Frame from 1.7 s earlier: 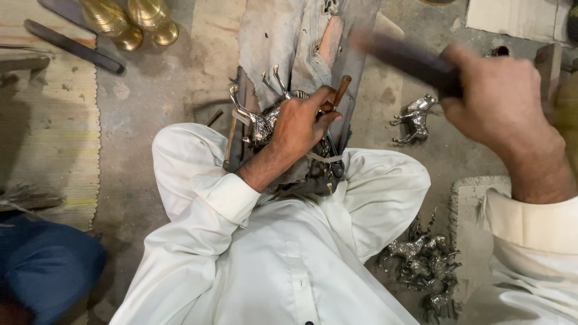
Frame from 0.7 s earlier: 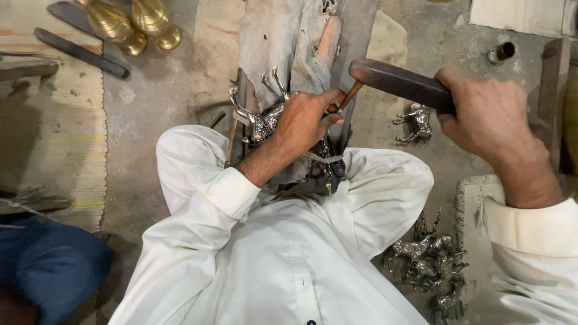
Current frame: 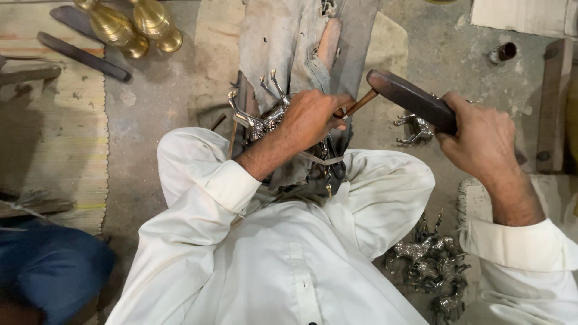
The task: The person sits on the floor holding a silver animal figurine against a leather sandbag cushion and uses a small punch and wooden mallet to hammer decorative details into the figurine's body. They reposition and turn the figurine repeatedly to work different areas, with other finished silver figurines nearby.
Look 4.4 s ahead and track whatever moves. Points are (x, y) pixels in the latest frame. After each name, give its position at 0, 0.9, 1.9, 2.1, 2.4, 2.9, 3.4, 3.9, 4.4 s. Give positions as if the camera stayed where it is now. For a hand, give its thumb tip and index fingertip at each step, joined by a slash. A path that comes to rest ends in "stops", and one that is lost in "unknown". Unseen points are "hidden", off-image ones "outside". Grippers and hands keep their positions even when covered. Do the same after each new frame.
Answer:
small wooden-handled punch: (359, 105) (345, 90) (342, 105) (346, 109) (342, 100) (342, 98) stops
dark wooden mallet stick: (438, 114) (429, 127) (446, 103) (444, 106) (460, 89) (444, 92) (440, 92) (445, 94) (444, 95)
left hand: (346, 126)/(351, 107) (340, 112)/(337, 92) (335, 121)/(335, 102) (331, 121)/(338, 108) (337, 120)/(335, 100) (336, 119)/(337, 99) (336, 119)/(334, 100) (338, 119)/(339, 104) (338, 120)/(335, 99)
right hand: (441, 132)/(449, 110) (422, 149)/(432, 125) (454, 107)/(456, 100) (454, 110)/(458, 103) (463, 105)/(466, 91) (452, 103)/(452, 83) (454, 107)/(451, 85) (459, 112)/(454, 87) (456, 108)/(449, 86)

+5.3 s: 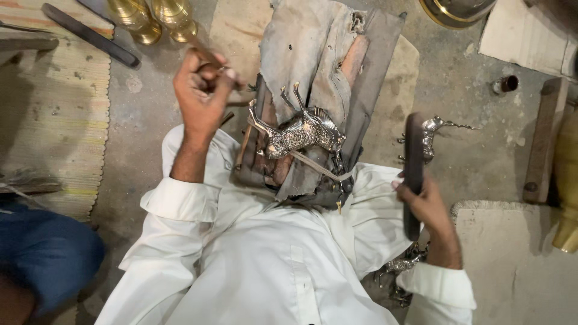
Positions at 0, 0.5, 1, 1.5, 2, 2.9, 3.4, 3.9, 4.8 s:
small wooden-handled punch: (211, 60) (205, 73) (201, 83) (187, 69) (356, 89) (381, 120) (379, 122) (376, 116) (231, 116)
dark wooden mallet stick: (413, 176) (329, 221) (329, 221) hidden hidden (458, 150) (450, 156) (438, 174) (327, 219)
left hand: (228, 67)/(223, 60) (266, 96)/(263, 95) (217, 58)/(217, 62) (203, 73)/(201, 60) (347, 122)/(352, 100) (357, 140)/(370, 121) (353, 138)/(368, 124) (355, 134)/(366, 118) (247, 122)/(246, 105)
right hand: (394, 184)/(400, 178) (334, 178)/(334, 174) (334, 176)/(340, 179) (375, 171)/(371, 171) (336, 131)/(331, 131) (434, 158)/(454, 143) (445, 164)/(455, 145) (432, 183)/(435, 158) (339, 192)/(344, 175)

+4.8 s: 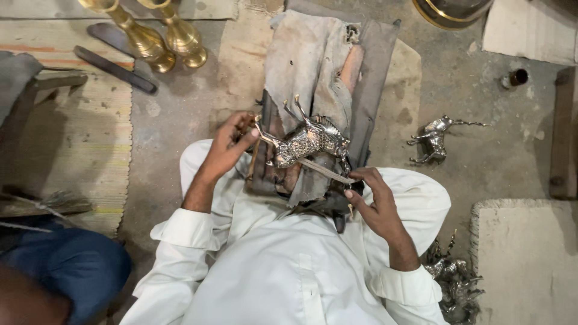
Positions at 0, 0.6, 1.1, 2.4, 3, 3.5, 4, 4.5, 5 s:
engraved silver antelope figurine: (308, 142) (308, 142) (308, 142) (248, 94) (332, 169) (343, 175) (338, 184) (308, 199) (310, 194)
small wooden-handled punch: (242, 129) (243, 157) (232, 139) (234, 121) hidden hidden (269, 130) (262, 170) (266, 175)
grey cord loop strap: (322, 171) (322, 180) (300, 189) (309, 168) (315, 164) stops
left hand: (257, 133)/(255, 118) (266, 172)/(263, 154) (250, 144)/(250, 131) (255, 122)/(228, 87) (316, 193)/(324, 183) (301, 179)/(297, 148) (271, 140)/(272, 132) (274, 190)/(264, 173) (278, 191)/(277, 174)
right hand: (349, 193)/(353, 177) (347, 201)/(360, 203) (383, 207)/(388, 189) (378, 176)/(396, 160) (351, 177)/(354, 166) (357, 186)/(367, 170) (352, 200)/(362, 181) (325, 209)/(333, 188) (334, 206)/(339, 172)

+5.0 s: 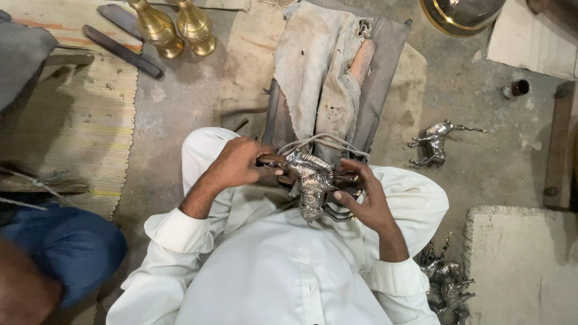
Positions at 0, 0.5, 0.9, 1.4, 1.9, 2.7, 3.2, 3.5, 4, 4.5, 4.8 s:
engraved silver antelope figurine: (312, 181) (313, 183) (319, 168) (328, 166) (331, 163) stops
small wooden-handled punch: (269, 160) (267, 163) (267, 147) (275, 153) (274, 149) (307, 119) (283, 171) (253, 170) (261, 172) (238, 173) (235, 138)
grey cord loop strap: (321, 139) (321, 139) (321, 139) (321, 139) (321, 139) (361, 130) (342, 180) (322, 179) (320, 176) (312, 191) (298, 185)
left hand: (280, 176)/(280, 161) (279, 182)/(277, 165) (284, 167)/(275, 161) (291, 166)/(280, 157) (291, 165)/(283, 157) (319, 123)/(317, 121) (291, 184)/(285, 170) (269, 185)/(259, 171) (273, 179)/(273, 171) (257, 181)/(248, 172) (246, 150)/(245, 140)
right hand: (335, 195)/(342, 162) (331, 179)/(338, 159) (345, 166)/(347, 154) (355, 180)/(354, 178) (358, 174)/(361, 165) (395, 131)/(390, 134) (372, 179)/(381, 169) (358, 182)/(365, 168) (366, 173)/(361, 172) (364, 176)/(360, 177) (366, 176)/(360, 177)

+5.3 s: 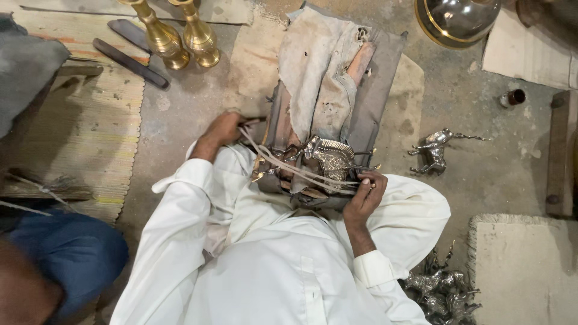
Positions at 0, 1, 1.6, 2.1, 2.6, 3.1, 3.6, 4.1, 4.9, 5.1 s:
small wooden-handled punch: (250, 122) hidden (222, 113) (226, 117) (308, 103) (313, 109) (315, 106) (319, 107) (325, 110) (327, 110)
dark wooden mallet stick: hidden hidden hidden (400, 139) (416, 129) (398, 90) (413, 68) (417, 64) (422, 98) (418, 96)
left hand: (254, 129)/(259, 119) (292, 114)/(284, 102) (233, 112)/(233, 106) (241, 130)/(237, 118) (315, 128)/(310, 111) (319, 129)/(310, 115) (320, 129)/(310, 114) (321, 130)/(313, 111) (323, 135)/(321, 113) (323, 137)/(322, 114)
right hand: (366, 180)/(361, 177) (364, 177)/(359, 176) (360, 151)/(353, 151) (412, 125)/(391, 124) (407, 142)/(399, 134) (396, 105)/(389, 78) (407, 83)/(406, 59) (410, 80)/(415, 59) (419, 112)/(418, 88) (417, 114)/(416, 91)

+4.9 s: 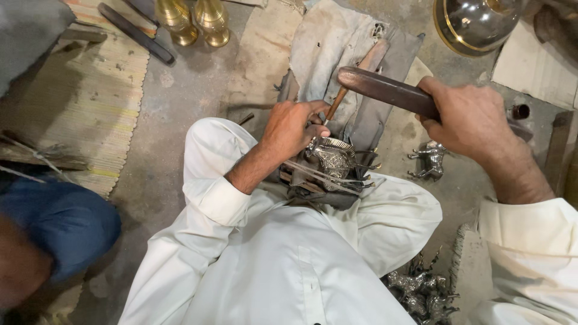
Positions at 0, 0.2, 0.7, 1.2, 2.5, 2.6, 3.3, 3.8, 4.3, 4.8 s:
small wooden-handled punch: (334, 107) (336, 107) (336, 109) (338, 116) (338, 120) (338, 120) (336, 112) (333, 108) (301, 107) (302, 113)
dark wooden mallet stick: (432, 107) (429, 104) (436, 104) (434, 111) (425, 135) (428, 132) (438, 108) (431, 103) (408, 117) (417, 86)
left hand: (329, 132)/(329, 110) (329, 134)/(330, 111) (327, 137)/(328, 115) (325, 140)/(334, 119) (324, 138)/(334, 120) (323, 139)/(334, 123) (324, 136)/(334, 117) (323, 133)/(329, 113) (310, 130)/(302, 117) (311, 133)/(301, 121)
right hand: (427, 120)/(430, 95) (425, 122)/(427, 99) (422, 121)/(433, 102) (421, 124)/(434, 106) (422, 146)/(421, 119) (423, 143)/(424, 114) (422, 124)/(436, 103) (416, 119)/(430, 96) (388, 133)/(401, 116) (405, 99)/(392, 73)

